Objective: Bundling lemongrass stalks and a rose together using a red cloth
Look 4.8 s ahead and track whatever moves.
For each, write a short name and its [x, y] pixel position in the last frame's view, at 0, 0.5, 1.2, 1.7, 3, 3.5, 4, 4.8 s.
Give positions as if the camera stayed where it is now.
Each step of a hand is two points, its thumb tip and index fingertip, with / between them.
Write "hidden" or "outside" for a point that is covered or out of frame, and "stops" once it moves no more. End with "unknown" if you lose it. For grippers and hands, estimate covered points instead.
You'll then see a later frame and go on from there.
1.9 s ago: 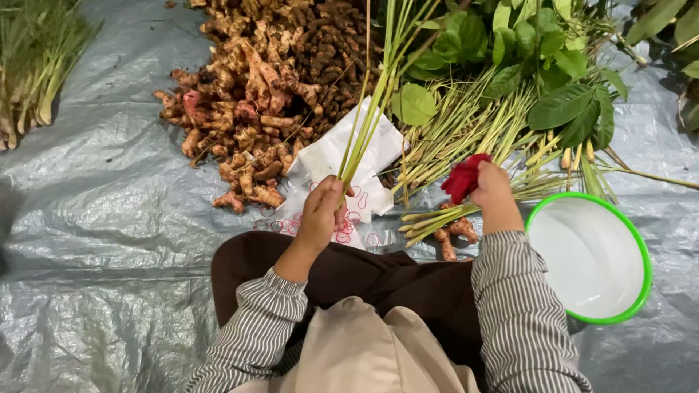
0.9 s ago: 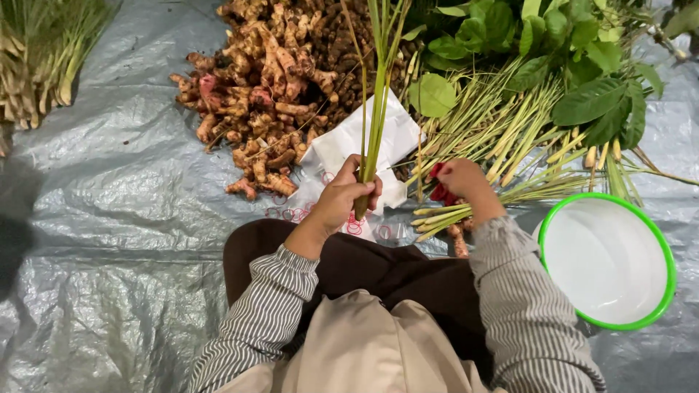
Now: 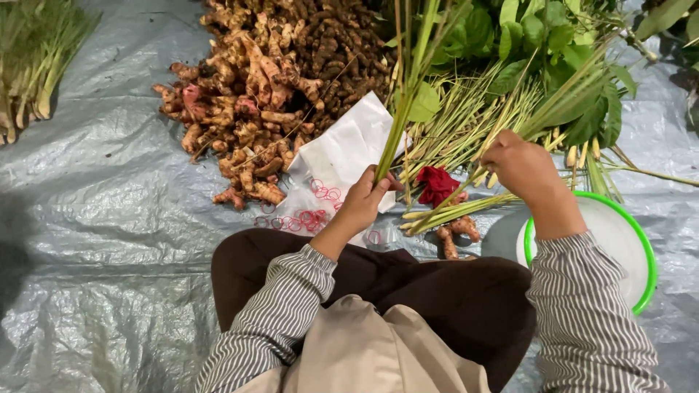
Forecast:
thick lemongrass bundle: [408, 93] [440, 116] [402, 93] [391, 92] [350, 97] [360, 96] [361, 94] [276, 82]
left hand: [389, 178]/[394, 180] [413, 204]/[409, 198] [391, 179]/[396, 179] [385, 175]/[390, 175] [376, 158]/[380, 154] [384, 176]/[388, 172] [373, 145]/[387, 154] [322, 130]/[330, 134]
right hand: [487, 166]/[484, 162] [447, 138]/[440, 130] [440, 209]/[435, 204] [455, 196]/[445, 183] [399, 194]/[384, 188] [377, 211]/[376, 208] [360, 220]/[369, 212] [379, 186]/[382, 180]

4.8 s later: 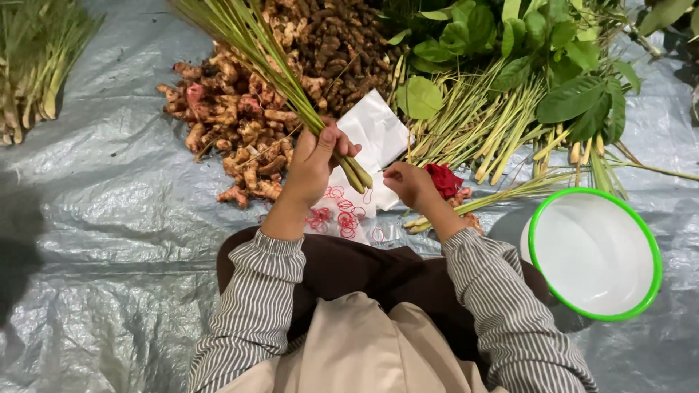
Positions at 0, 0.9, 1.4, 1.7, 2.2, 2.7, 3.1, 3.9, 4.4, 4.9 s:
thick lemongrass bundle: [282, 79] [318, 89] [351, 94] [348, 93] [231, 102] [272, 144] [274, 151] [262, 162] [312, 165] [296, 153]
red rubber band: [381, 175] [378, 161] [380, 177] [388, 180] [401, 174] [400, 172] [399, 172] [382, 182] [395, 169] [414, 173]
left hand: [328, 127]/[336, 130] [359, 148]/[367, 147] [371, 161]/[376, 171] [376, 160]/[383, 167] [325, 138]/[338, 139] [357, 154]/[366, 157] [371, 151]/[376, 152] [376, 152]/[375, 155] [358, 148]/[365, 151] [376, 158]/[379, 161]
right hand: [383, 183]/[386, 177] [382, 158]/[388, 154] [396, 173]/[395, 174] [418, 186]/[397, 172] [408, 172]/[415, 139] [408, 167]/[419, 147] [411, 164]/[427, 146] [369, 211]/[373, 210] [428, 199]/[420, 180] [468, 174]/[443, 156]

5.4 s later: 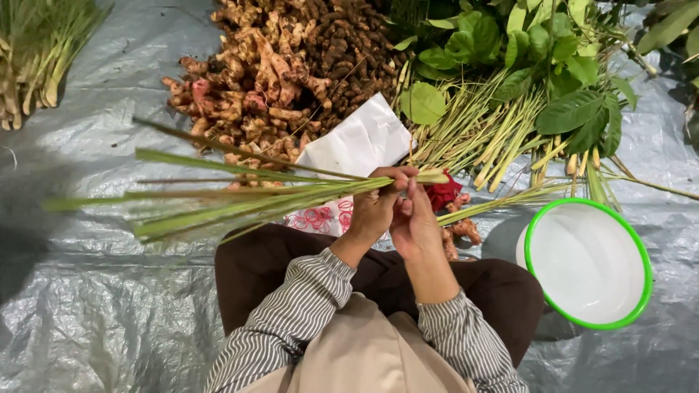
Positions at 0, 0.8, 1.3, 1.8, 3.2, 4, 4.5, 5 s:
thick lemongrass bundle: [278, 194] [290, 180] [308, 176] [287, 116] [397, 103] [389, 106] [385, 98] [390, 104]
left hand: [407, 182]/[405, 181] [367, 157]/[370, 157] [371, 168]/[377, 169] [389, 173]/[390, 171] [409, 180]/[410, 182] [402, 162]/[411, 174] [402, 164]/[409, 160] [413, 176]/[413, 174]
right hand: [412, 186]/[412, 180] [438, 206]/[427, 206] [469, 189]/[432, 174] [435, 184]/[420, 177] [393, 207]/[389, 201] [393, 209]/[385, 206] [417, 193]/[401, 186] [455, 188]/[406, 185]

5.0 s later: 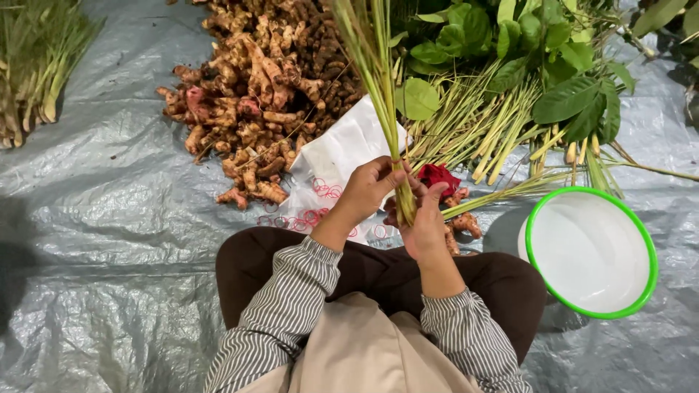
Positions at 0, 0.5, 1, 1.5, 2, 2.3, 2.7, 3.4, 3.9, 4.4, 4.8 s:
thick lemongrass bundle: [382, 100] [370, 104] [358, 109] [384, 106] [396, 94] [397, 89] [385, 92] [420, 93] [443, 87] [455, 88] [460, 88]
white paper sheet: [332, 162] [332, 162] [332, 162] [332, 162] [332, 162] [332, 162] [332, 162] [342, 157] [332, 158] [348, 164] [348, 165]
crumpled white paper sheet: hidden hidden hidden hidden hidden hidden hidden hidden hidden [283, 170] [262, 164]
left hand: [407, 171]/[408, 170] [395, 173]/[396, 173] [375, 152]/[381, 157] [390, 143]/[395, 146] [371, 185]/[370, 173] [368, 203]/[367, 184] [370, 195]/[373, 187] [366, 185]/[351, 171] [327, 150]/[329, 143] [338, 155]/[332, 138] [348, 149]/[346, 140]
right hand: [451, 183]/[402, 181] [408, 189]/[389, 192] [376, 199]/[370, 185] [361, 208]/[364, 194] [398, 176]/[407, 167] [397, 170]/[405, 160] [382, 178]/[387, 169] [392, 184]/[391, 177] [409, 164]/[413, 159] stops

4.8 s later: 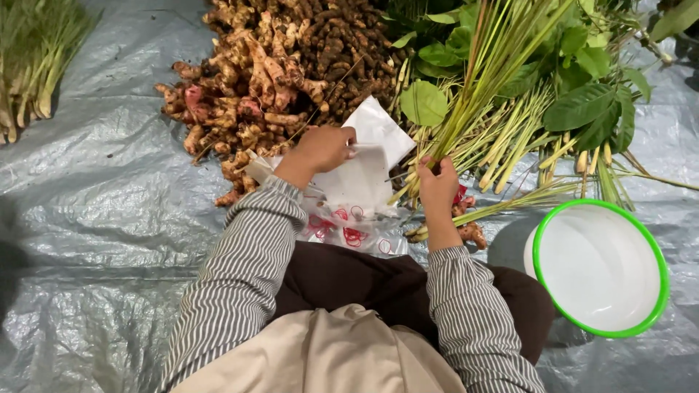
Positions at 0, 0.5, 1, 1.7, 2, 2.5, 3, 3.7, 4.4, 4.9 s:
thick lemongrass bundle: [474, 96] [484, 90] [510, 80] [538, 101] [543, 99] [482, 88] [406, 128] [411, 144] stops
thin lemongrass bundle: [500, 206] [500, 206] [500, 206] [500, 206] [500, 206] [500, 206] [500, 206] [496, 208] [505, 150] [417, 117]
white paper sheet: [355, 177] [360, 132] [385, 139] [440, 150] [453, 146] [405, 126] [389, 145] [381, 151] stops
crumpled white paper sheet: [264, 169] [315, 162] [262, 161] [277, 172] stops
left hand: [353, 155]/[352, 145] [363, 105]/[369, 104] [398, 134]/[403, 127] [356, 205]/[365, 179] [391, 200]/[382, 168] [386, 132]/[374, 136] [368, 132]/[337, 106] [376, 186]/[380, 175] [427, 217]/[426, 195] [411, 207]/[423, 194]
right hand: [420, 172]/[424, 163] [433, 165]/[447, 176] [435, 164]/[438, 150] [458, 167]/[466, 155] [479, 162]/[485, 152] [415, 169]/[423, 165] [375, 194]/[390, 187] [483, 190]/[490, 187] [488, 165]/[485, 159] [450, 151]/[463, 133]

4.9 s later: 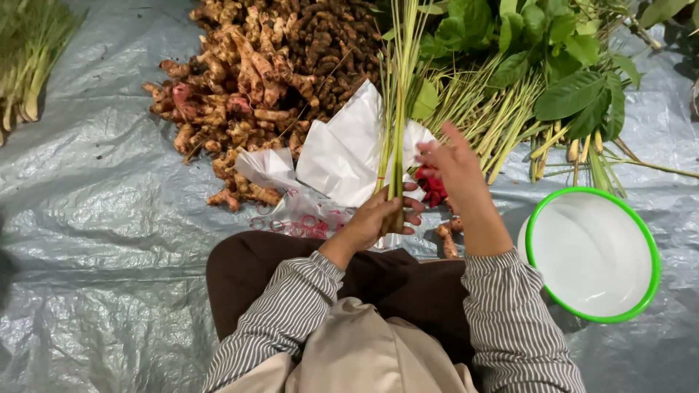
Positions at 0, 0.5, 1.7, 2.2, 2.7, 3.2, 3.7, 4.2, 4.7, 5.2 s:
thin lemongrass bundle: [402, 109] [407, 108] [355, 93] [339, 94] [348, 97] [334, 102] [302, 97] [321, 92] [350, 96] [371, 97]
red rubber band: hidden hidden hidden hidden hidden hidden [389, 198] [375, 202] [395, 189] [394, 176]
left hand: [400, 199]/[413, 186] [393, 208]/[409, 193] [394, 171]/[400, 168] [359, 147]/[366, 150] [378, 168]/[387, 170] [358, 149]/[365, 158] [351, 143]/[359, 150] [372, 149]/[378, 149] [380, 164]/[387, 172] [392, 169]/[398, 174]
right hand: [435, 142]/[449, 124] [394, 175]/[387, 165] [395, 179]/[381, 174] [346, 202]/[363, 175] [366, 208]/[371, 167] [379, 233]/[388, 229] [393, 221]/[395, 216] [370, 203]/[371, 199] [398, 195]/[398, 187] [395, 183]/[401, 176]

